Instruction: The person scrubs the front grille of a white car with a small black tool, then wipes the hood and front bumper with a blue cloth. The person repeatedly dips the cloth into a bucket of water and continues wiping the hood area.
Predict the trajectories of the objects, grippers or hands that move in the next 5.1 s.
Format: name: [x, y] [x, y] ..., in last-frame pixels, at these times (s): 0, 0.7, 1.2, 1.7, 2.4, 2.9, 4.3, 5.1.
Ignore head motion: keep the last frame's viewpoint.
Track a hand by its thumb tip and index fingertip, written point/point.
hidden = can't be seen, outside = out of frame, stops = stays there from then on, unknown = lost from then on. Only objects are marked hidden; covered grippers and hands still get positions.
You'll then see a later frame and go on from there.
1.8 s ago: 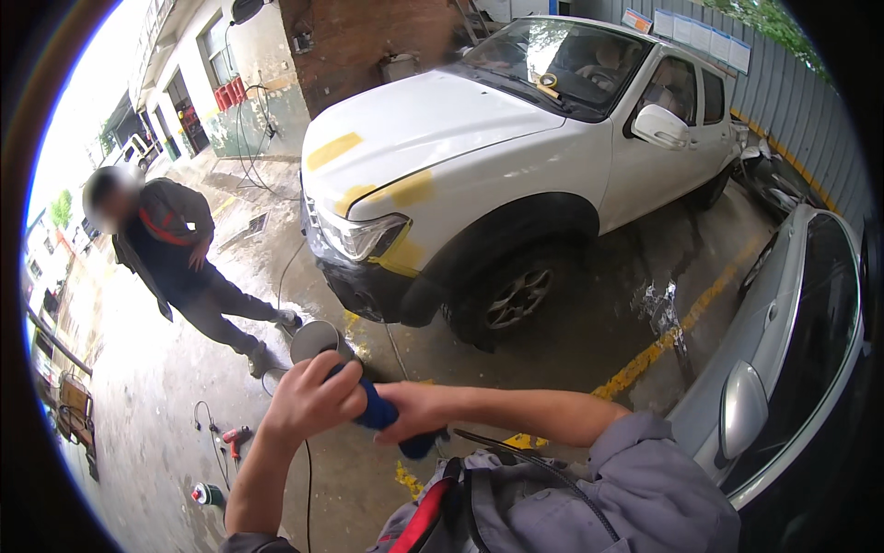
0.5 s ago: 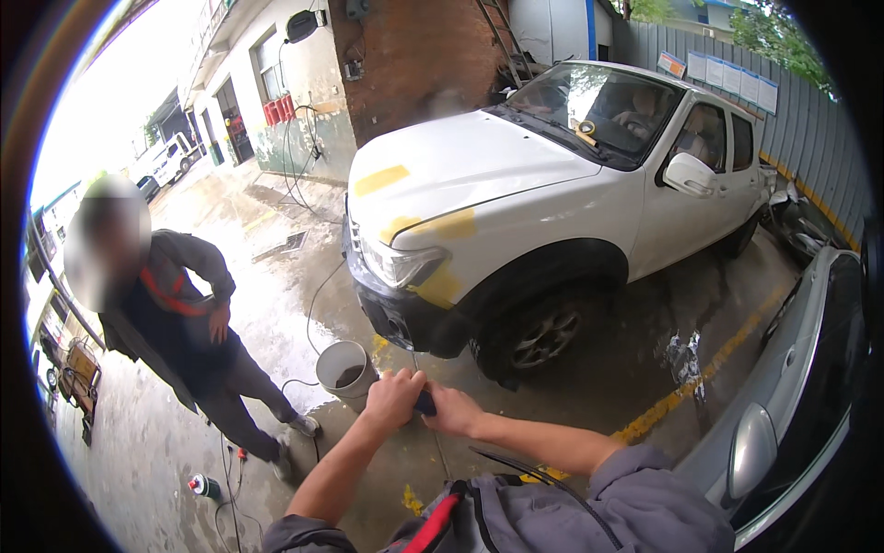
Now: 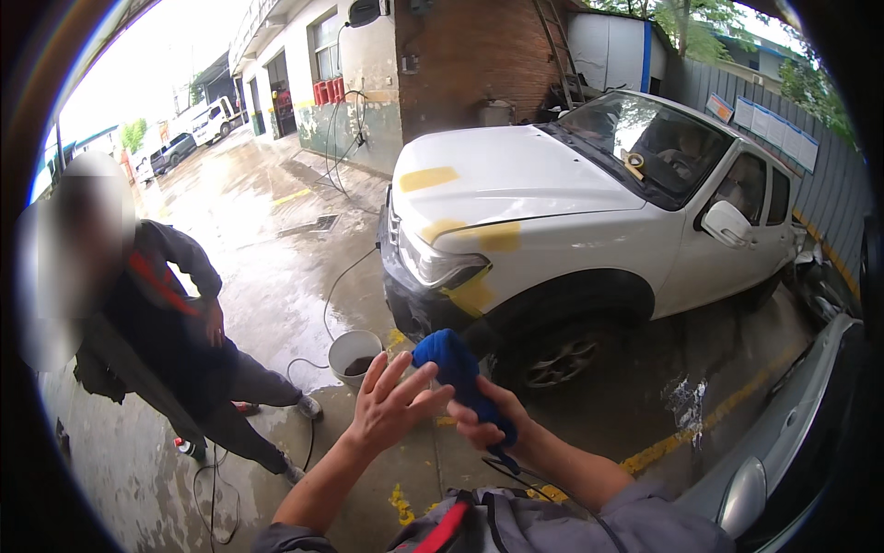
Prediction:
blue cloth: [461, 382] [433, 444] [550, 375] [619, 329] [640, 317] [637, 392] [489, 383] [477, 396]
left hand: [426, 395]/[447, 391] [410, 426]/[424, 421] [538, 379]/[544, 366] [631, 329]/[619, 343] [652, 310]/[645, 318] [588, 385]/[576, 390] [488, 362]/[495, 370] [469, 381]/[477, 380]
right hand: [483, 373]/[467, 409] [436, 469]/[430, 456] [574, 383]/[569, 368] [616, 314]/[619, 312] [625, 308]/[631, 307] [632, 397]/[640, 392] [491, 351]/[497, 342] [504, 377]/[496, 383]

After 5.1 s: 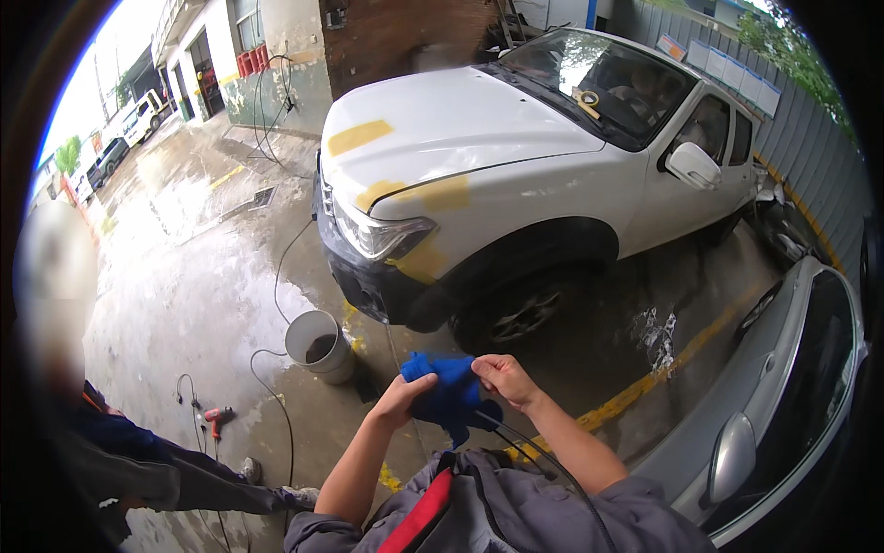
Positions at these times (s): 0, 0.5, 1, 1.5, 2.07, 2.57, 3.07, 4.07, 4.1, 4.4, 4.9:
blue cloth: [446, 391] [438, 390] [425, 364] [435, 381] [434, 378] [426, 399] [430, 351] [399, 339] [406, 320] [440, 160] [375, 177]
left hand: [435, 377]/[443, 370] [426, 386]/[425, 374] [360, 367]/[365, 358] [384, 400]/[379, 380] [350, 370]/[370, 362] [387, 398]/[397, 397] [439, 397]/[430, 363] [364, 319]/[353, 302] [358, 318]/[349, 306] [343, 436]/[339, 441] [338, 401]/[338, 405]
right hand: [473, 366]/[465, 372] [468, 362]/[465, 374] [491, 333]/[491, 338] [490, 334]/[495, 350] [508, 326]/[485, 334] [458, 370]/[448, 372] [444, 342]/[423, 352] [422, 299]/[396, 311] [428, 283]/[403, 296] [442, 135]/[436, 136] [355, 186]/[348, 177]

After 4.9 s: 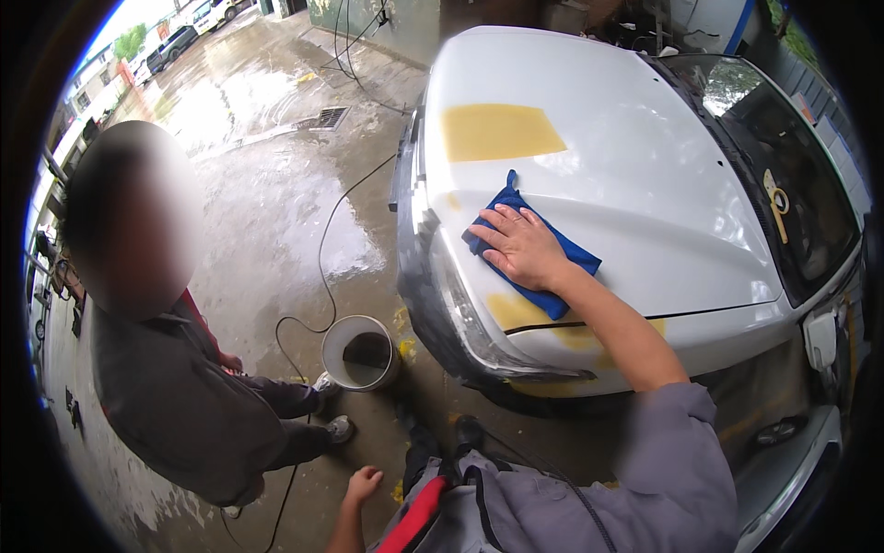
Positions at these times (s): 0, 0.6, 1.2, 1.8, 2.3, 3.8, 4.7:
blue cloth: [532, 252] [469, 188] [464, 223] [453, 122] [460, 69] [451, 64] [405, 49]
left hand: [381, 473]/[379, 472] [349, 438]/[351, 438] [334, 433]/[338, 434] [316, 428]/[316, 430] [279, 288]/[281, 291] [297, 182]/[297, 189] [393, 52]/[403, 48]
right hand: [491, 253]/[481, 228] [434, 196]/[423, 175] [451, 248]/[437, 230] [433, 128]/[429, 120] [441, 72]/[440, 64] [440, 69]/[447, 54] [414, 44]/[424, 47]

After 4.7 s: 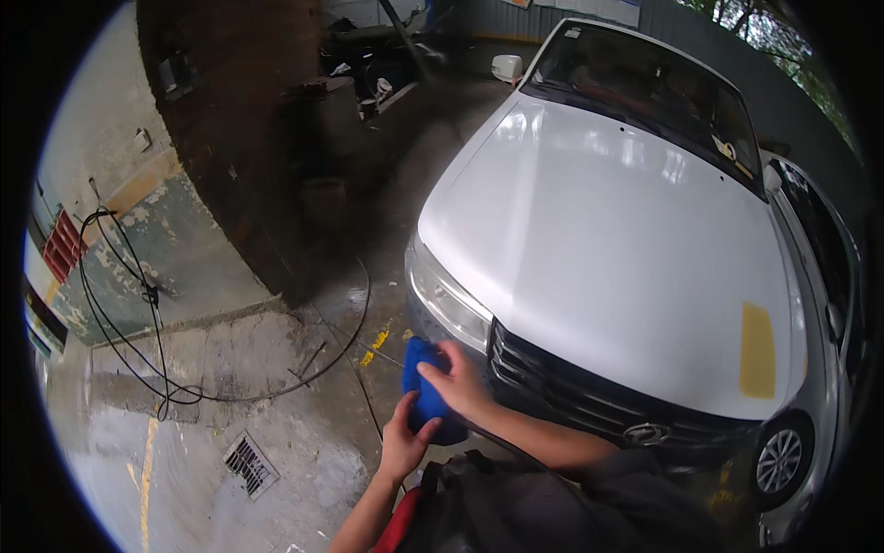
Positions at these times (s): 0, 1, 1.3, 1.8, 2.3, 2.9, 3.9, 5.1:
blue cloth: [430, 391] [414, 367] [411, 247] [496, 195] [507, 164] [525, 312] [601, 165] [606, 515]
left hand: [439, 422]/[416, 393] [390, 344]/[420, 357] [420, 258]/[409, 235] [510, 207]/[516, 184] [528, 166]/[519, 146] [521, 352]/[548, 328] [619, 167]/[623, 155] [626, 519]/[626, 510]
right hand: [422, 366]/[434, 349] [443, 350]/[450, 337] [496, 414]/[496, 400] [482, 521]/[477, 525] [452, 498]/[453, 499] [489, 499]/[486, 501] [435, 527]/[426, 530] outside

